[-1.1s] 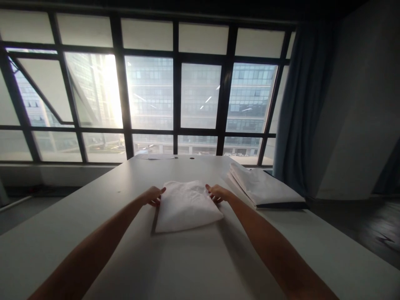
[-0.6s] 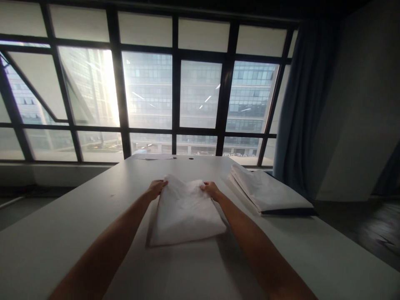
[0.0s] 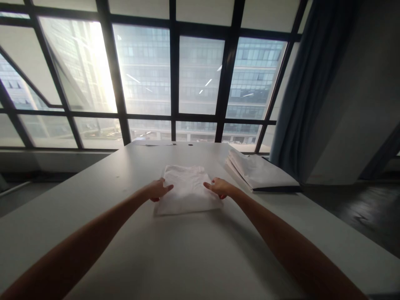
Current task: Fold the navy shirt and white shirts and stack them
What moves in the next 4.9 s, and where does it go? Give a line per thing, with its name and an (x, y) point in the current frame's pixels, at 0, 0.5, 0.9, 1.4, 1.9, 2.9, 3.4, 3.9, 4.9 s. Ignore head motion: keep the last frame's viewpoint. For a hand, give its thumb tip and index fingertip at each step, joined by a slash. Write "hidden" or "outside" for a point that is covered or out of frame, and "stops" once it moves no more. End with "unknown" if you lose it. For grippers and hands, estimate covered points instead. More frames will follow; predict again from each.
folded white shirt: (187, 189) (187, 193) (186, 190) (187, 203) (184, 200) (187, 198) (186, 195) (196, 197) (263, 169)
left hand: (172, 186)/(163, 180) (168, 207)/(166, 197) (189, 204)/(189, 193) (179, 182)/(178, 177) (176, 178)/(172, 173) (177, 195)/(178, 188) (175, 194)/(173, 201) (178, 199)/(182, 201) (177, 198)/(179, 196)
right hand: (203, 185)/(211, 184) (210, 202)/(213, 192) (189, 201)/(188, 191) (187, 184)/(188, 177) unknown

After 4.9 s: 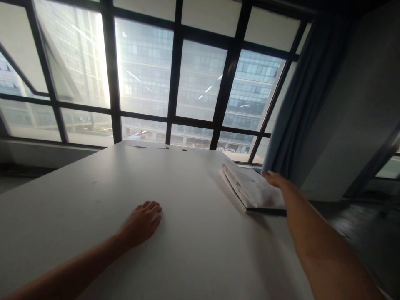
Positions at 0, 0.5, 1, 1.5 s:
left hand: (159, 216)/(163, 213) (158, 215)/(162, 212) (162, 203)/(164, 196) (168, 201)/(163, 191)
right hand: (263, 170)/(268, 171) (227, 171)/(230, 168) (202, 177)/(207, 170) (174, 201)/(181, 193)

